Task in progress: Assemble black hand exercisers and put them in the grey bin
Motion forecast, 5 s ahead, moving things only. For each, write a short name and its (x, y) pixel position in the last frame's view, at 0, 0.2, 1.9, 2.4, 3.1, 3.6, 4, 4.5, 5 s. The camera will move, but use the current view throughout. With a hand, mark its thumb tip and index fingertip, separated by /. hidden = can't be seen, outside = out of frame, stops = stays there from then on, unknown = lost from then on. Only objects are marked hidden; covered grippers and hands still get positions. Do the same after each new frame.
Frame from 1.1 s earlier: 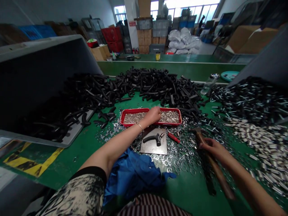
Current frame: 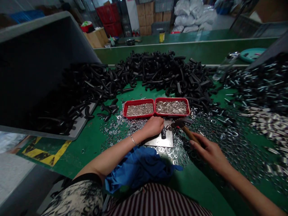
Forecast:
wooden-handled hammer: (194, 139) (193, 138) (205, 148) stops
black exerciser handle with spring: (163, 133) (163, 134) hidden (170, 131) (172, 139) (170, 141) (169, 140) (167, 160) (158, 141)
black hooked exerciser handle: (127, 90) (127, 90) (124, 88) (123, 87) (157, 127) (160, 131) (160, 130) (166, 145) (152, 134)
left hand: (164, 124)/(162, 126) (167, 126)/(165, 126) (122, 92)/(126, 89) (121, 89)/(123, 86) (161, 118)/(163, 121) (162, 121)/(164, 126) (162, 123)/(164, 126) (171, 157)/(164, 142) (161, 126)/(157, 125)

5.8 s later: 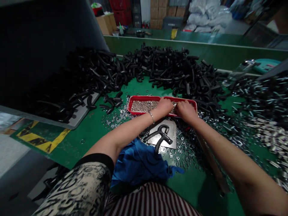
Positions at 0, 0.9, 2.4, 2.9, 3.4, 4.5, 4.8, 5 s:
wooden-handled hammer: (209, 156) (209, 156) (210, 158) (198, 140) (194, 138) (218, 150) stops
red-handled pick tool: (187, 128) (187, 128) (187, 128) (187, 128) hidden (192, 123) (204, 125) (189, 121)
black exerciser handle with spring: (161, 141) (161, 141) (161, 141) (161, 141) (165, 139) stops
black hooked exerciser handle: (155, 133) (155, 133) (161, 130) (163, 130) (161, 130) (160, 130) stops
left hand: (170, 105)/(169, 107) (168, 105)/(170, 106) (160, 132)/(160, 132) (165, 137)/(164, 135) (164, 143)/(159, 127) (160, 135)/(158, 128) stops
right hand: (178, 108)/(178, 108) (181, 107)/(180, 107) (196, 136)/(202, 135) (192, 140)/(190, 134) (184, 139)/(181, 133) (186, 124)/(193, 127) (197, 125)/(201, 125) (182, 123)/(183, 121)

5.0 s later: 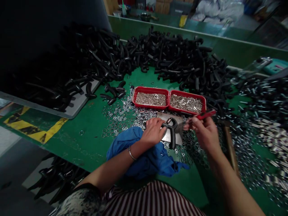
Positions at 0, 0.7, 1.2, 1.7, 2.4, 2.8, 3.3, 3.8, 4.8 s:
red-handled pick tool: (200, 118) (180, 121) (186, 122) (176, 117) (190, 118) hidden hidden hidden (186, 121)
black hooked exerciser handle: (166, 125) (164, 127) (164, 127) (166, 126) (163, 131) (163, 131) (163, 131) (165, 130) (163, 135)
left hand: (167, 129)/(166, 123) (169, 134)/(166, 122) (168, 133)/(165, 122) (168, 132)/(165, 123) (151, 100)/(152, 101) (147, 96)/(148, 97) (157, 112)/(158, 112) (170, 126)/(167, 126) (168, 126)/(165, 126)
right hand: (195, 119)/(194, 117) (174, 121)/(177, 120) (183, 120)/(185, 120) (171, 121)/(174, 120) (190, 117)/(190, 115) (165, 101)/(164, 103) (161, 98)/(161, 99) (183, 114)/(183, 115) (170, 128)/(169, 128)

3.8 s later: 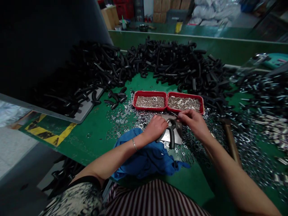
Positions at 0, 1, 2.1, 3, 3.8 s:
wooden-handled hammer: (232, 146) (232, 146) (235, 149) (196, 137) (198, 142)
black hooked exerciser handle: (164, 130) (162, 134) (170, 122) (163, 131) (163, 131)
left hand: (168, 126)/(166, 126) (166, 126)/(164, 126) (169, 127)/(166, 128) (147, 100)/(148, 100) (167, 117)/(168, 116)
right hand: (179, 114)/(180, 114) (168, 128)/(168, 128) (228, 141)/(232, 139) (193, 144)/(191, 140) (194, 144)/(192, 145)

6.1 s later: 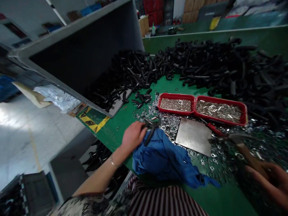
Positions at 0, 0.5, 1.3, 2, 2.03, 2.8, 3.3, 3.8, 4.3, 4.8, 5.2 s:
black exerciser handle with spring: (150, 134) (127, 135) (131, 134) (135, 132) stops
black hooked exerciser handle: (149, 124) (124, 126) (130, 127) stops
black exerciser handle: hidden hidden hidden hidden hidden hidden hidden (138, 104) (167, 115) (210, 145) (201, 136)
small metal spring sleeve: hidden hidden hidden hidden hidden (210, 140) (209, 150) (214, 137) (217, 143) (229, 147) (205, 116)
left hand: (146, 130)/(145, 128) (124, 130)/(123, 130) (150, 119)/(150, 121) (165, 121)/(165, 122) (166, 122)/(165, 123) (208, 141)/(206, 139) (210, 152)/(212, 149) (139, 105)/(145, 104) (168, 121)/(171, 113) (220, 159)/(213, 145) (211, 127)/(206, 127)

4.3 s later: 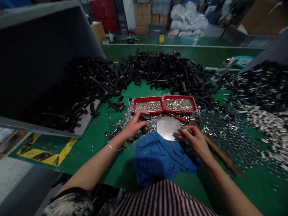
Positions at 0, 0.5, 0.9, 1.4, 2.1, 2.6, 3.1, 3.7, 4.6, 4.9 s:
black exerciser handle: (144, 118) (181, 132) (174, 127) (170, 130) (178, 128) (174, 123) (171, 122) (172, 126) (175, 120) (177, 121)
small metal spring sleeve: (185, 128) (192, 129) (173, 111) (166, 115) (179, 122) (166, 111) (166, 111) (172, 112) hidden hidden
black-knobbed adjusting screw: hidden hidden hidden hidden hidden (228, 116) (200, 115) (181, 123) (178, 120) (179, 120)
left hand: (146, 122)/(147, 115) (189, 139)/(183, 131) (178, 118)/(175, 119) (173, 119)/(172, 120) (182, 125)/(182, 125) (171, 110)/(171, 112) (170, 112)/(171, 114) (176, 113)/(176, 116) (177, 115)/(178, 114) (179, 118)/(179, 116)
right hand: (183, 129)/(183, 128) (191, 129)/(188, 129) (203, 145)/(202, 146) (206, 153)/(205, 155) (185, 132)/(183, 130) (221, 120)/(221, 120) (208, 118)/(209, 115) (183, 125)/(181, 122) (178, 122)/(176, 128) (180, 121)/(177, 131)

